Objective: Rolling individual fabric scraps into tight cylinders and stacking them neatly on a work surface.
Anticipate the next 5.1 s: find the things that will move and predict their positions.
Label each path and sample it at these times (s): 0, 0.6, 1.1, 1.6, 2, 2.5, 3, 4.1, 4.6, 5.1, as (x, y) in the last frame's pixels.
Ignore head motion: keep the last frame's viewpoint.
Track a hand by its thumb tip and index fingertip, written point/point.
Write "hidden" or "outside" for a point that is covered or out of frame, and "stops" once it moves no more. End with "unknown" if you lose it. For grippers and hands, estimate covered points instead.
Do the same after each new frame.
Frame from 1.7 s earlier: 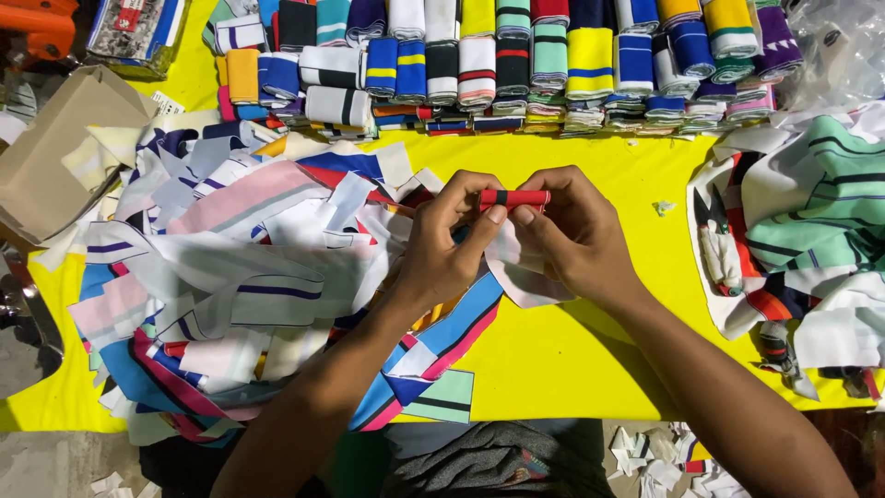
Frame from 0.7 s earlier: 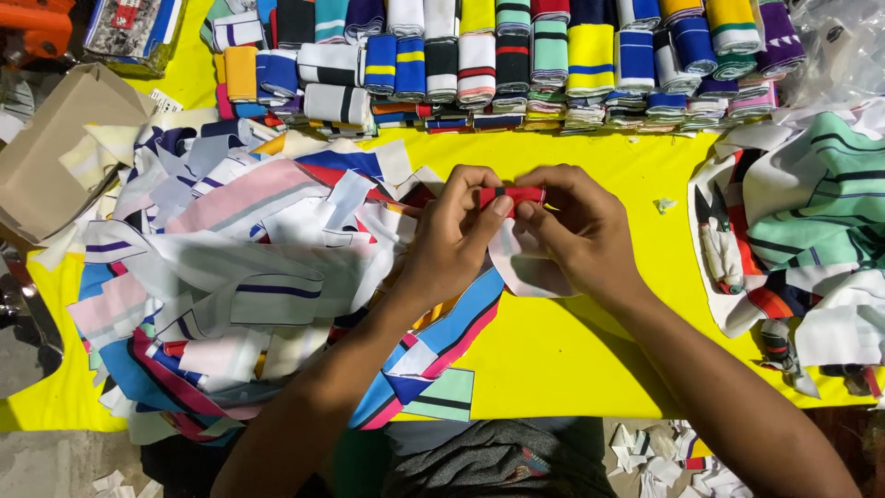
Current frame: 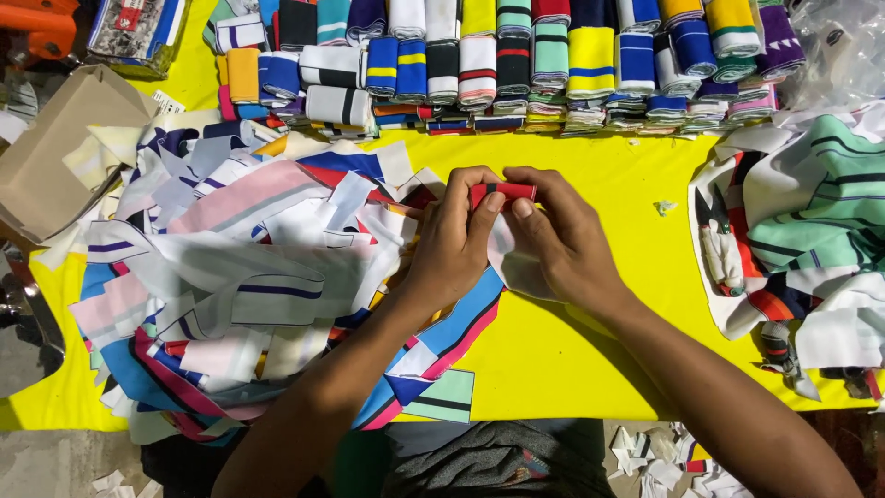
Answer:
left hand: (492, 190)/(499, 182) (496, 205)/(500, 194) (495, 205)/(501, 192) (495, 212)/(502, 194) (474, 194)/(499, 190) (497, 205)/(499, 189) (508, 207)/(505, 191) (472, 193)/(499, 182) (501, 208)/(499, 173) (497, 202)/(503, 191)
right hand: (523, 204)/(507, 168) (525, 202)/(508, 190) (518, 212)/(511, 191) (529, 207)/(523, 185) (540, 216)/(531, 186) (523, 204)/(518, 173) (524, 199)/(495, 185) (537, 208)/(523, 186) (527, 196)/(517, 180) (526, 197)/(516, 181)

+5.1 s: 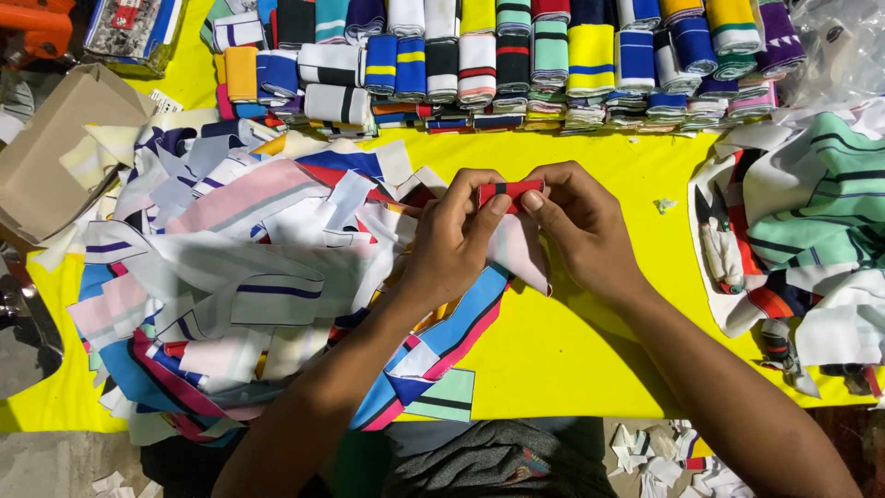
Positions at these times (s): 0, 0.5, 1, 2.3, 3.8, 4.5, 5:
red fabric strip with black stripe: (510, 195) (503, 202) (520, 188) (617, 124) (516, 195) (506, 196) (516, 191)
left hand: (498, 201)/(504, 191) (499, 200)/(502, 194) (521, 224)/(508, 191) (528, 204)/(527, 196) (481, 206)/(500, 170) (502, 205)/(504, 186) (502, 204)/(509, 191)
right hand: (527, 197)/(517, 180) (525, 202)/(512, 189) (537, 192)/(528, 173) (641, 139)/(641, 113) (557, 205)/(538, 181) (528, 207)/(518, 181) (539, 203)/(530, 181)

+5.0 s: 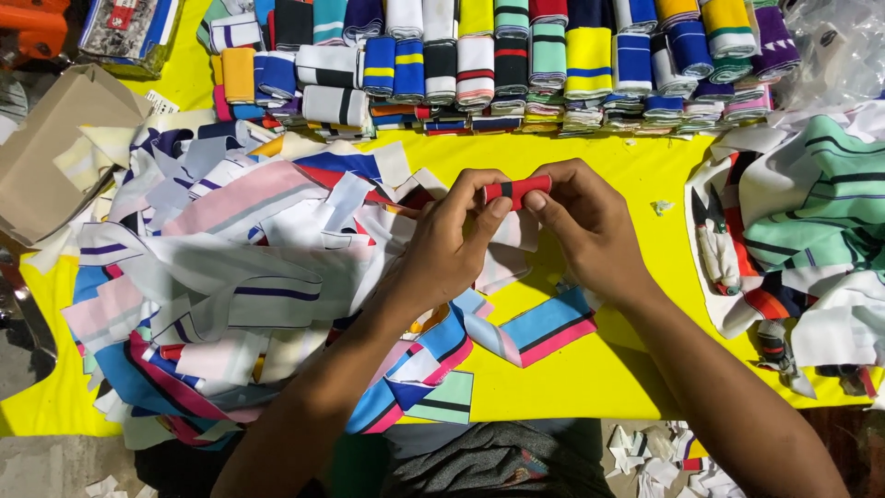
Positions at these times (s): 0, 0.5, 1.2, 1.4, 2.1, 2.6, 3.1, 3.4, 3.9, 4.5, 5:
red fabric strip with black stripe: (516, 192) (517, 192) (512, 194) (506, 198) (510, 196) (513, 205) (509, 209) (507, 200) (501, 199) (503, 204) (514, 209)
left hand: (502, 205)/(509, 192) (498, 207)/(508, 179) (502, 204)/(501, 184) (504, 207)/(504, 186) (507, 208)/(509, 185) (482, 210)/(506, 190) (511, 221)/(515, 197) (506, 208)/(505, 191) (502, 203)/(503, 188) (496, 217)/(498, 198) (475, 221)/(510, 197)
right hand: (539, 204)/(529, 182) (533, 206)/(524, 178) (540, 202)/(530, 167) (527, 208)/(514, 179) (531, 205)/(520, 180) (540, 211)/(530, 185) (526, 213)/(512, 196) (530, 206)/(516, 183) (528, 207)/(513, 187) (526, 219)/(515, 185) (539, 212)/(526, 190)

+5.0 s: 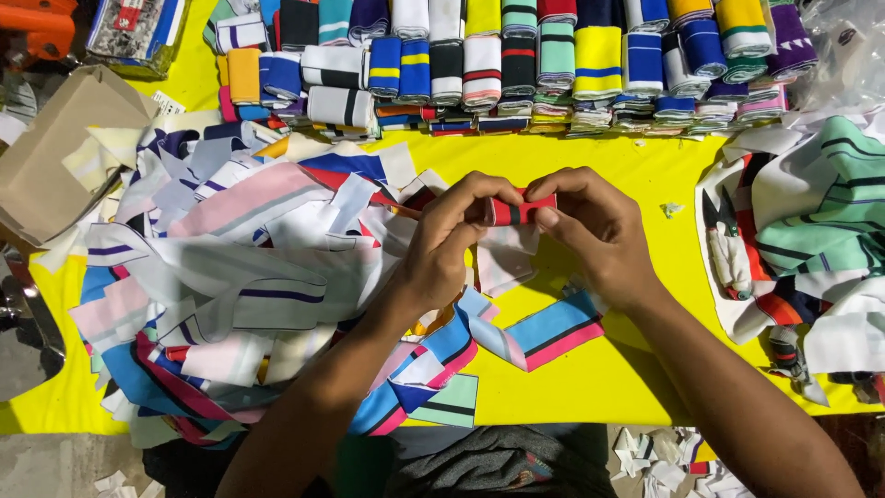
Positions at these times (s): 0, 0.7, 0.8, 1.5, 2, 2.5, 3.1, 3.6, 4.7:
red fabric strip with black stripe: (521, 210) (505, 193) (509, 198) (522, 200) (518, 204) (507, 200) (513, 201) (517, 207) (515, 200)
left hand: (481, 222)/(517, 199) (495, 205)/(499, 183) (500, 206)/(507, 190) (507, 215)/(512, 190) (494, 213)/(506, 178) (506, 203)/(502, 192) (504, 211)/(511, 191) (495, 210)/(516, 187) (510, 216)/(513, 195)
right hand: (547, 214)/(533, 192) (530, 206)/(516, 166) (528, 209)/(511, 174) (544, 214)/(533, 185) (535, 216)/(524, 188) (525, 215)/(511, 179) (536, 214)/(526, 183) (558, 205)/(539, 188) (541, 211)/(527, 180)

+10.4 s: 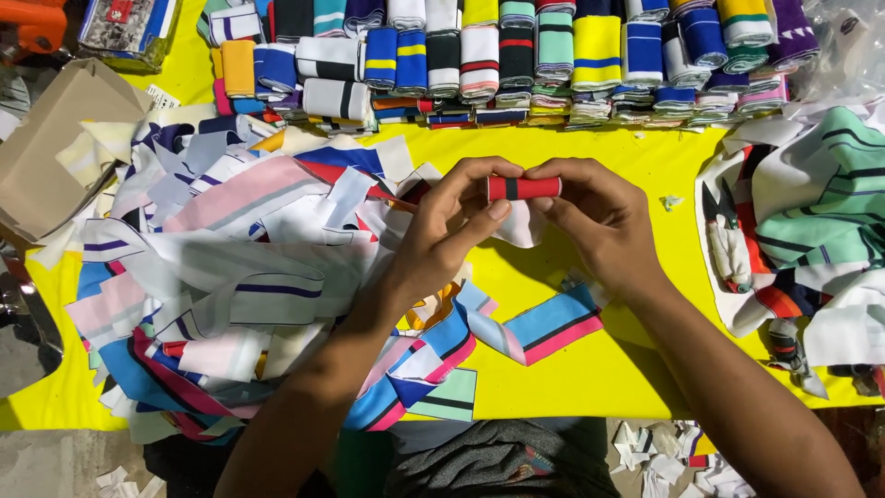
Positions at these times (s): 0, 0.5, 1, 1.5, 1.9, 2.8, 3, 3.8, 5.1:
red fabric strip with black stripe: (524, 188) (519, 191) (519, 193) (521, 199) (517, 194) (523, 192) (521, 190) (548, 185) (652, 49)
left hand: (502, 210)/(515, 172) (505, 210)/(507, 182) (508, 206)/(510, 188) (510, 209)/(514, 192) (506, 205)/(508, 187) (507, 207)/(513, 180) (503, 203)/(508, 185) (529, 218)/(530, 199) (613, 124)/(648, 37)
right hand: (542, 204)/(535, 172) (539, 204)/(532, 167) (537, 202)/(527, 178) (538, 205)/(526, 186) (539, 204)/(529, 178) (543, 206)/(533, 193) (541, 201)/(532, 175) (566, 172)/(591, 128) (688, 27)/(689, 37)

